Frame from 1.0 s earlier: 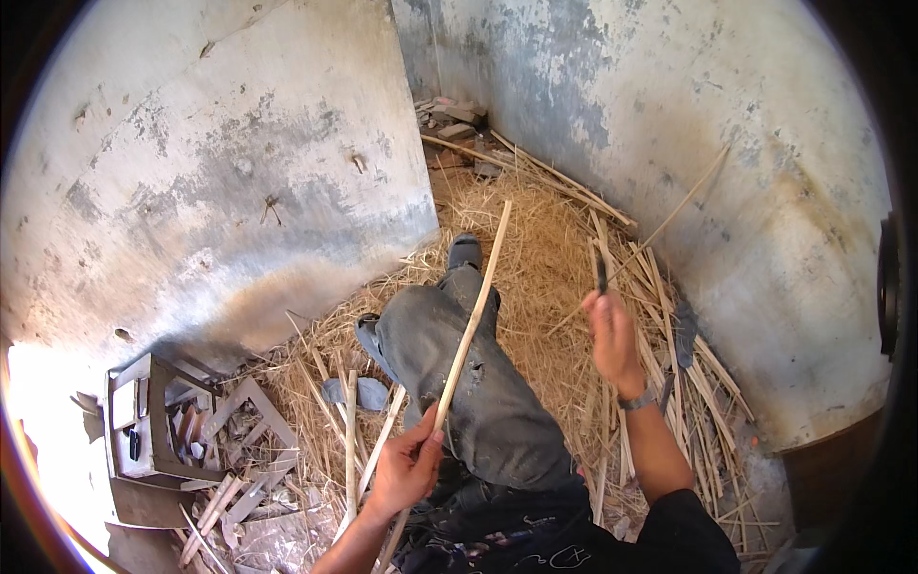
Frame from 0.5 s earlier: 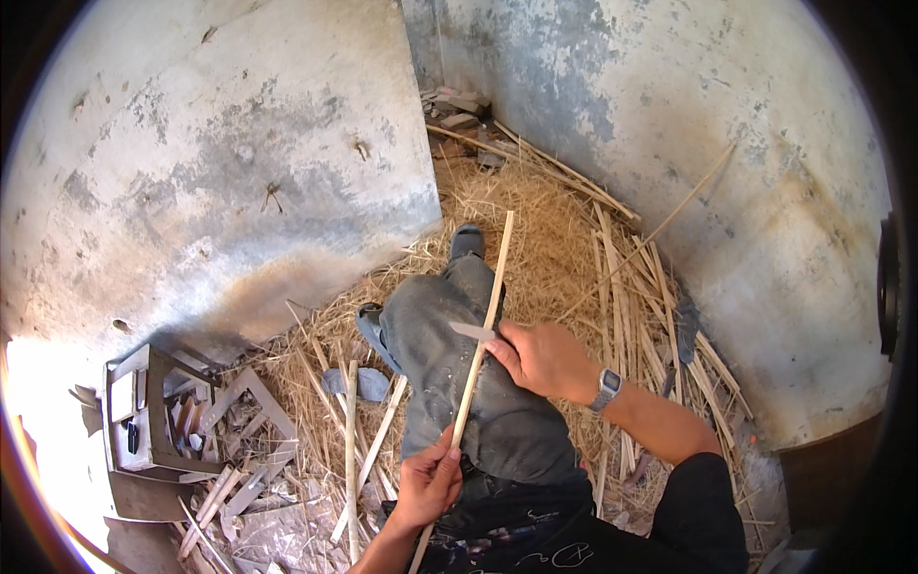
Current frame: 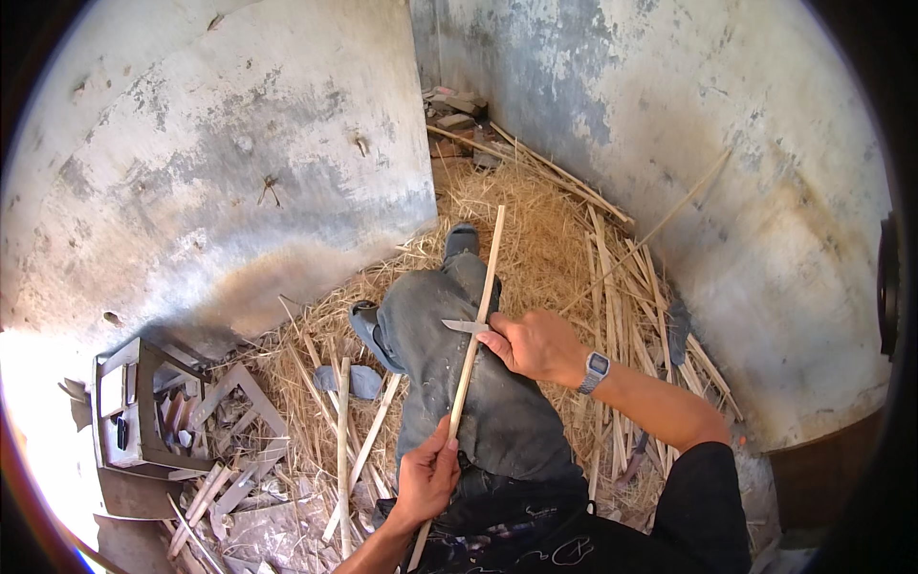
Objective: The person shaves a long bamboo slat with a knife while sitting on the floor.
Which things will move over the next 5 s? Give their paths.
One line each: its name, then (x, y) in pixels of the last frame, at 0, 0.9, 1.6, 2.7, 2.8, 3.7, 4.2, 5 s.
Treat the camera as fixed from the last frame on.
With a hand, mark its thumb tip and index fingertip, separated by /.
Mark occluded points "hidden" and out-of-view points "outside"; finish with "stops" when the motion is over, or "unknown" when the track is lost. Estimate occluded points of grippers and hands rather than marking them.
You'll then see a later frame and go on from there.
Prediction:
long bamboo slat: (465, 379) (465, 390) (462, 392) (459, 391) (463, 393) (470, 394) (476, 391) (471, 398)
small knife: (478, 329) (520, 244) (489, 297) (475, 294) (500, 240) (498, 295) (543, 217) (542, 213)
left hand: (454, 443)/(453, 416) (448, 470)/(445, 441) (439, 469)/(452, 445) (435, 473)/(453, 453) (439, 476)/(455, 453) (453, 474)/(443, 445) stops
right hand: (482, 336)/(506, 336) (513, 267)/(528, 286) (492, 296)/(518, 309) (480, 299)/(509, 307) (503, 249)/(531, 269) (503, 287)/(524, 303) (546, 223)/(566, 253) (536, 208)/(560, 237)

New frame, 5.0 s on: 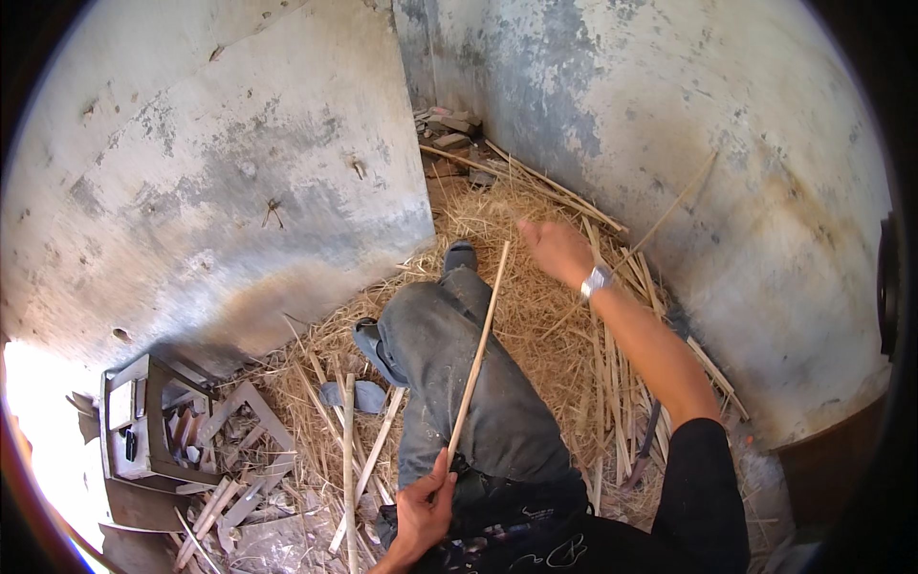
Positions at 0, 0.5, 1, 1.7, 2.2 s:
long bamboo slat: (465, 405) (384, 373) (419, 368) (478, 380) (477, 383)
small knife: (526, 227) (444, 242) (479, 180) (537, 238) (526, 238)
left hand: (453, 478)/(439, 452) (387, 459)/(382, 437) (416, 441)/(422, 433) (466, 429)/(457, 411) (468, 423)/(461, 411)
right hand: (520, 222)/(545, 249) (446, 258)/(489, 235) (477, 198)/(512, 201) (551, 239)/(531, 223) (543, 245)/(522, 229)

